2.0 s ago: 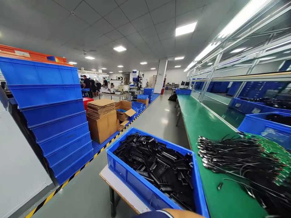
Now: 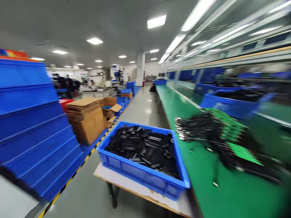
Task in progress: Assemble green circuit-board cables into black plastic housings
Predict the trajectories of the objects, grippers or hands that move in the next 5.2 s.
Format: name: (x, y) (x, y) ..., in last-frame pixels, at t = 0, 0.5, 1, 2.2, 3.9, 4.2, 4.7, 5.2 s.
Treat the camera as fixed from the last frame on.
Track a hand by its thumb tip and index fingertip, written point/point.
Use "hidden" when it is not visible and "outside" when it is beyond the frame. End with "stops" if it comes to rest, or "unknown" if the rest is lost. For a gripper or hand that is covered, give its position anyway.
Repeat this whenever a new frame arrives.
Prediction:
green circuit-board panel with black cables: hidden hidden hidden outside (276, 207) stops

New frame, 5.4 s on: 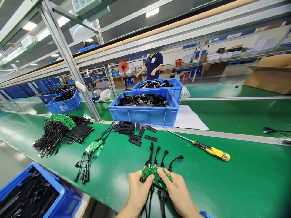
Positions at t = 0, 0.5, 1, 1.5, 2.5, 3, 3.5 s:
green circuit-board panel with black cables: (156, 177) (156, 177) (159, 176) (157, 177) (160, 181) (140, 197) (97, 162)
left hand: (156, 174)/(156, 174) (156, 176)/(158, 176) (156, 173)/(162, 177) (166, 182)/(154, 170) (155, 177)/(159, 179) (135, 188)/(152, 179) (79, 164)/(84, 159)
right hand: (156, 168)/(150, 171) (155, 168)/(148, 169) (156, 169)/(153, 169) (155, 169)/(147, 166) (153, 174)/(151, 171) unknown

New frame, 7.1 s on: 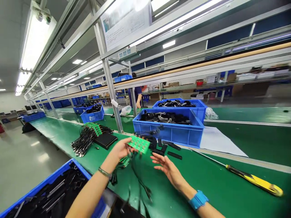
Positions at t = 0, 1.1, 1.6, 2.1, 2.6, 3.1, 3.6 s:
green circuit-board panel with black cables: (139, 144) hidden hidden (181, 173) (182, 170) (184, 173) (183, 173)

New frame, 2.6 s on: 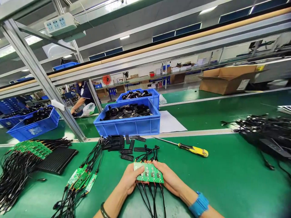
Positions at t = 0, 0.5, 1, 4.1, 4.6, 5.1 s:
green circuit-board panel with black cables: (149, 173) (151, 175) (150, 175) outside (74, 185) (80, 183)
left hand: (147, 166)/(149, 166) (151, 169)/(153, 166) (157, 176)/(152, 174) outside (52, 215)/(54, 200) (70, 179)/(74, 178)
right hand: (151, 161)/(144, 165) (153, 163)/(146, 168) (151, 168)/(149, 174) unknown

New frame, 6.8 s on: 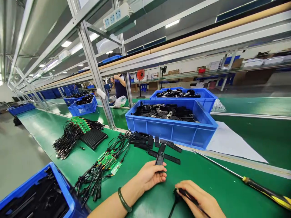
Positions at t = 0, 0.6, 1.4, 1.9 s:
single green circuit-board cable: (182, 194) (180, 188) (180, 188) (171, 182)
black plastic housing: (160, 159) (181, 180) (180, 184) (171, 179)
left hand: (166, 164)/(167, 165) (179, 183)/(186, 192) (186, 190)/(178, 188) (170, 182)/(169, 179)
right hand: (178, 192)/(174, 191) (185, 181)/(186, 182) (182, 183)/(179, 182) (175, 195)/(178, 212)

